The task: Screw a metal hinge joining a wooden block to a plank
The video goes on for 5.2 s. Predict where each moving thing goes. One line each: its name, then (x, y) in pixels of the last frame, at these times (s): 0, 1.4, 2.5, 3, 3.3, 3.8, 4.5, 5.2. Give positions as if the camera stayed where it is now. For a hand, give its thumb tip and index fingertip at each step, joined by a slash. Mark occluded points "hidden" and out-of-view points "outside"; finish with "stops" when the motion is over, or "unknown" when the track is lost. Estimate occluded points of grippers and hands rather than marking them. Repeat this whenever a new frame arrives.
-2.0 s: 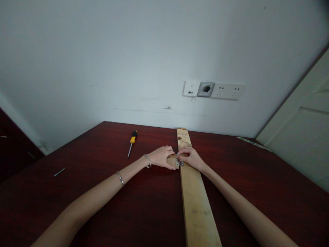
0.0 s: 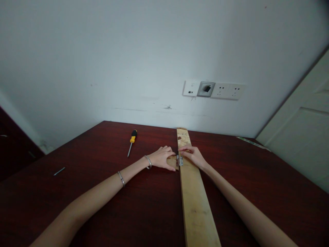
metal screw: (60, 172) (60, 172) (81, 158) (148, 132) (166, 136) (176, 145) stops
left hand: (175, 173)/(176, 156) (80, 157)/(77, 157) (82, 158)/(80, 159) (146, 135)/(145, 136) (165, 138)/(164, 139) (174, 148)/(173, 149) stops
right hand: (182, 153)/(179, 151) (184, 153)/(181, 153) (183, 153)/(180, 154) (184, 152)/(180, 152) (183, 151)/(179, 151) (178, 147)/(177, 146) stops

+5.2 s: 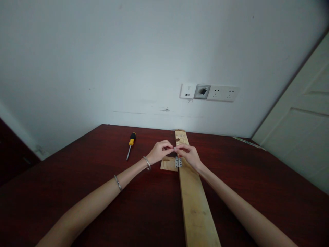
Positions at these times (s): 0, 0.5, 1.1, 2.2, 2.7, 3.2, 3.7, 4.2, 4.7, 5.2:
metal screw: (174, 149) (181, 149) (181, 155) (178, 161) (177, 162) (177, 163) (180, 156) (177, 158) stops
left hand: (174, 150)/(174, 150) (173, 173)/(174, 154) (174, 175)/(174, 159) stops
right hand: (175, 150)/(175, 150) (179, 148)/(179, 150) (181, 154)/(180, 156) (178, 162)/(177, 162) (177, 163)/(177, 164) (178, 165)/(177, 166) (182, 158)/(180, 156) (178, 159)/(177, 157) (176, 159)/(176, 159) (176, 159)/(176, 160)

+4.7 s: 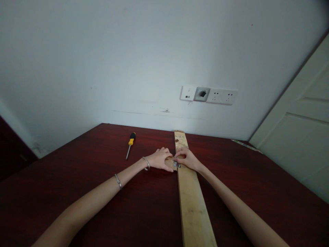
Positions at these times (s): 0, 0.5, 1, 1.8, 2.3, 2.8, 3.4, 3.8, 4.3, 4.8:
left hand: (174, 174)/(172, 160) (173, 174)/(172, 160) (172, 174)/(172, 160) (173, 174)/(172, 160) (173, 175)/(173, 160) (173, 175)/(173, 160) (173, 175)/(173, 160) (173, 176)/(174, 158) (152, 138)/(152, 135) (135, 138)/(128, 138)
right hand: (175, 159)/(175, 159) (175, 159)/(175, 160) (175, 159)/(174, 160) (175, 160)/(174, 159) (180, 154)/(179, 155) (180, 155)/(178, 156) (179, 157)/(176, 156) (180, 154)/(178, 154) (183, 152)/(181, 151) (184, 152)/(181, 151)

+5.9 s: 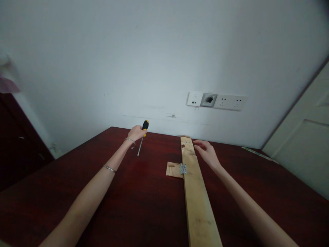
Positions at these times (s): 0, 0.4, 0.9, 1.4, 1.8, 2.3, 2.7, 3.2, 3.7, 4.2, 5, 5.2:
yellow and black screwdriver: (144, 133) (170, 127) (176, 132) (178, 134) (185, 139) (187, 143) stops
left hand: (146, 132)/(143, 132) (173, 126)/(172, 124) (179, 133)/(180, 129) (180, 141)/(181, 135) (173, 175)/(176, 158) (176, 181)/(176, 164) (176, 180)/(176, 165) (175, 179)/(176, 165) stops
right hand: (196, 145)/(193, 143) (188, 130)/(189, 121) (181, 126)/(188, 111) (180, 131)/(184, 115) (186, 133)/(194, 118) (187, 136)/(192, 123) (188, 137)/(191, 124) (189, 137)/(192, 123) (189, 137)/(193, 123) (190, 136)/(195, 122) (189, 137)/(193, 123) (189, 137)/(193, 123)

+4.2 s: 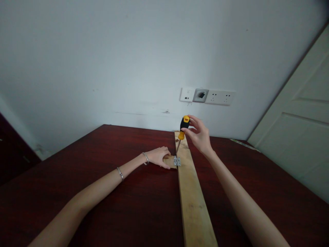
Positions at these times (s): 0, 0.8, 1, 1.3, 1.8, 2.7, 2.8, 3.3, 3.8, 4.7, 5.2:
right hand: (183, 130)/(187, 116) (182, 131)/(185, 117) (182, 131)/(185, 118) (181, 132)/(184, 118) (181, 132)/(184, 119) (180, 132)/(183, 120) stops

